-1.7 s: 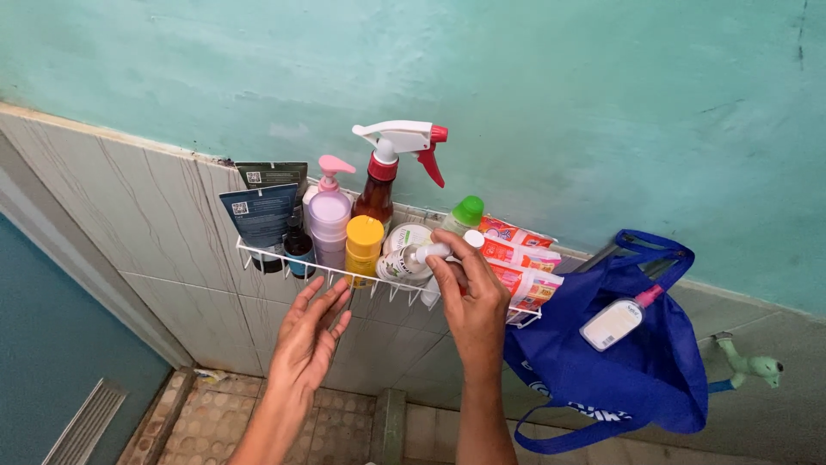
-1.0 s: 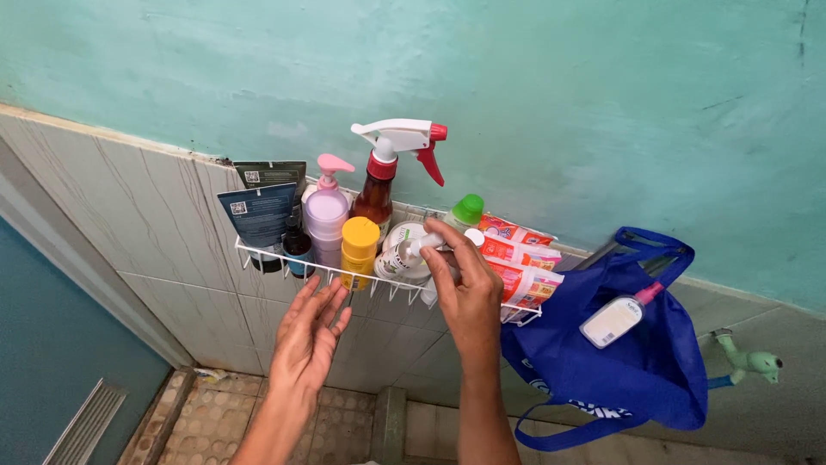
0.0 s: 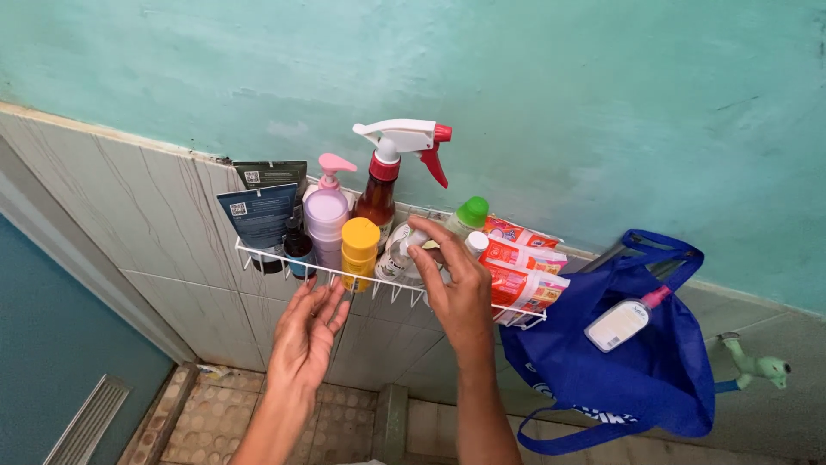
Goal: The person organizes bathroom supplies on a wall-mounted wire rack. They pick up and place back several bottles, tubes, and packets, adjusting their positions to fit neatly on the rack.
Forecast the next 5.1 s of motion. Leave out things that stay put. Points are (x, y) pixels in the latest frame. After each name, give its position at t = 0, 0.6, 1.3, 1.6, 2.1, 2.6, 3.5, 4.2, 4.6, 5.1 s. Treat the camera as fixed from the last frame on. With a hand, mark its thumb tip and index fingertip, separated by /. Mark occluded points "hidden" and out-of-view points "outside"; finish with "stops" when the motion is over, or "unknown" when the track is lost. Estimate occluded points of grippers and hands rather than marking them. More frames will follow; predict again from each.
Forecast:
small clear spray bottle: (398, 254) (393, 257) (393, 260) (389, 265) (389, 266) (394, 269) stops
left hand: (323, 292)/(315, 280) (325, 293)/(323, 278) (326, 293)/(324, 278) (327, 294)/(325, 277) (353, 307)/(343, 286) (357, 306)/(351, 286) (351, 302)/(356, 288) stops
right hand: (415, 250)/(413, 222) (408, 253)/(394, 227) (407, 249)/(392, 225) (409, 251)/(391, 227) (400, 253)/(388, 228) (401, 250)/(389, 226) (403, 251)/(391, 236) (406, 250)/(391, 236) (402, 250)/(394, 232) (397, 251)/(394, 231)

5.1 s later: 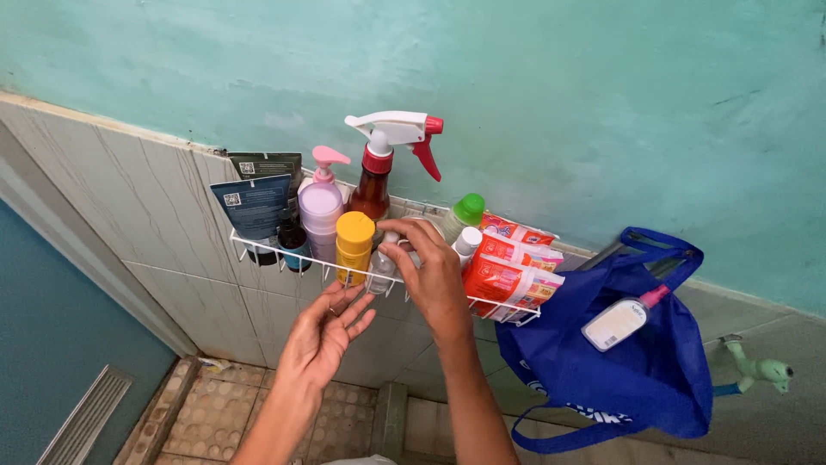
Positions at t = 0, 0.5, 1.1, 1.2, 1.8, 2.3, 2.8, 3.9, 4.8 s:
left hand: (340, 294)/(343, 285) (337, 294)/(344, 282) (343, 294)/(343, 283) (343, 296)/(342, 284) (342, 297)/(345, 280) (336, 299)/(338, 281) (325, 295)/(330, 280) (276, 283)/(279, 272) (274, 286)/(278, 273)
right hand: (384, 245)/(381, 224) (385, 249)/(375, 225) (384, 245)/(378, 227) (386, 246)/(379, 229) (385, 249)/(376, 229) (354, 255)/(360, 216) (352, 245)/(358, 225) (341, 243)/(353, 227) (342, 250)/(355, 221)

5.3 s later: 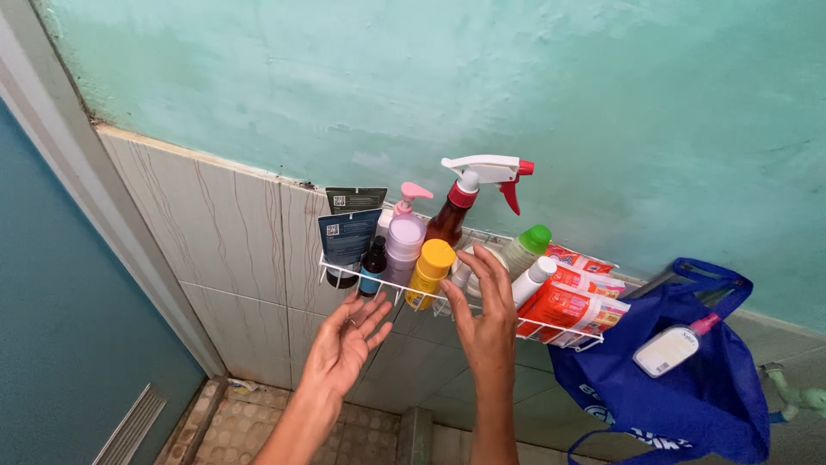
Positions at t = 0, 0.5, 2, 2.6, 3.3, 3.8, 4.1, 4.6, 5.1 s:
left hand: (361, 304)/(359, 296) (364, 298)/(357, 301) (369, 303)/(361, 298) (367, 303)/(363, 305) (371, 303)/(361, 300) (370, 301)/(362, 302) (368, 301)/(361, 302) (372, 310)/(359, 300) (381, 321)/(369, 300)
right hand: (449, 285)/(461, 256) (430, 274)/(433, 241) (427, 270)/(435, 233) (420, 265)/(437, 228) (423, 262)/(434, 226) (426, 265)/(430, 227) (424, 264)/(434, 225) (492, 284)/(494, 258) (485, 287)/(479, 264)

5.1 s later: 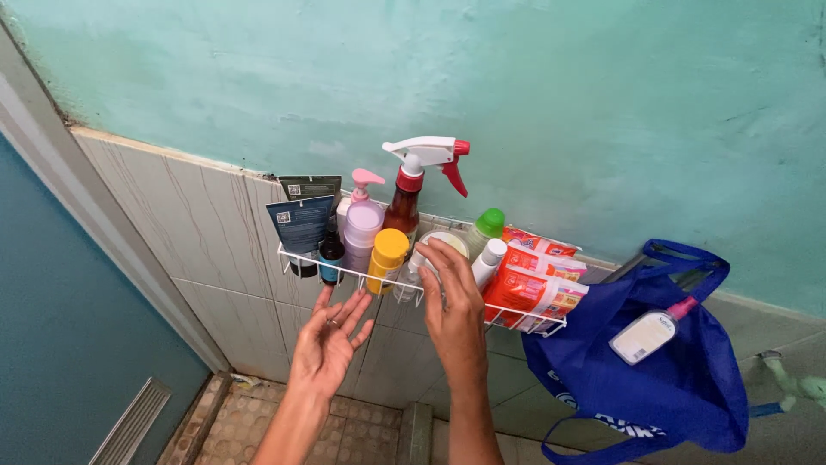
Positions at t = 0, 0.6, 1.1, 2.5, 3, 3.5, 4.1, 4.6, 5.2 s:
left hand: (341, 309)/(332, 289) (367, 316)/(367, 296) (373, 309)/(371, 288) (376, 311)/(373, 289) (369, 306)/(363, 288) (363, 302)/(363, 284) (357, 303)/(360, 284) stops
right hand: (425, 270)/(419, 246) (438, 269)/(440, 242) (425, 257)/(430, 221) (428, 260)/(433, 222) (406, 259)/(411, 218) (391, 254)/(394, 211) (388, 251)/(396, 207) (386, 254)/(394, 209) (381, 256)/(390, 206)

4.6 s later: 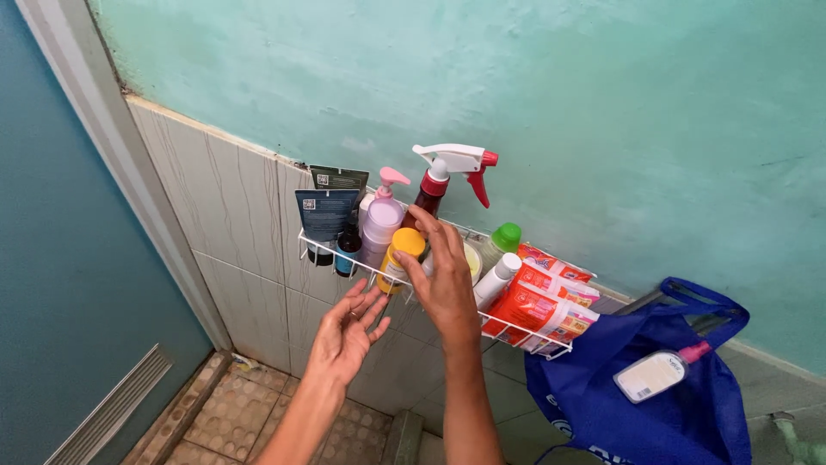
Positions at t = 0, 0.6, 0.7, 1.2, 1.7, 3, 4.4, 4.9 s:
left hand: (363, 297)/(367, 281) (360, 302)/(364, 282) (360, 301)/(363, 281) (360, 300)/(364, 281) (360, 298)/(365, 279) (355, 298)/(367, 282) (346, 304)/(358, 276) (397, 316)/(412, 283)
right hand: (397, 252)/(411, 209) (392, 254)/(407, 206) (389, 253)/(406, 205) (387, 254)/(400, 206) (390, 253)/(399, 208) (403, 257)/(410, 216) (474, 326)/(466, 298) (499, 341)/(495, 312)

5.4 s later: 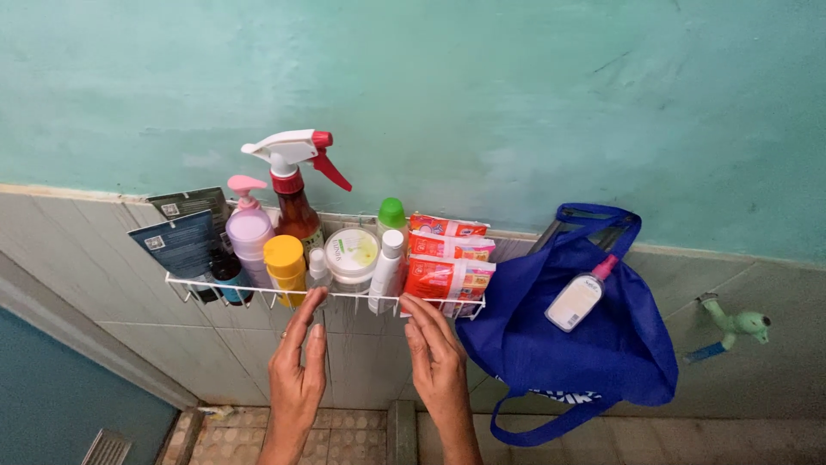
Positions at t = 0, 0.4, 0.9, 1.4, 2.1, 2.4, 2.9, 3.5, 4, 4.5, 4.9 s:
white bottle with white cap: (386, 270) (386, 270) (386, 270) (386, 270) (386, 270) (386, 270) (386, 270) (386, 270) (369, 282) (368, 278) (365, 285)
left hand: (317, 331)/(321, 294) (332, 335)/(327, 299) (347, 342)/(338, 304) (351, 337)/(341, 299) (347, 337)/(347, 298) (345, 340)/(343, 297) (327, 341)/(325, 297) (314, 331)/(318, 289) (305, 328)/(318, 290) stops
right hand: (412, 327)/(402, 300) (419, 345)/(418, 311) (456, 357)/(453, 323) (436, 351)/(426, 318) (422, 335)/(416, 307) (423, 332)/(419, 301) (412, 308)/(421, 275) (384, 262)/(390, 219) (375, 258)/(368, 232) (372, 255)/(369, 227) (370, 261)/(361, 235)

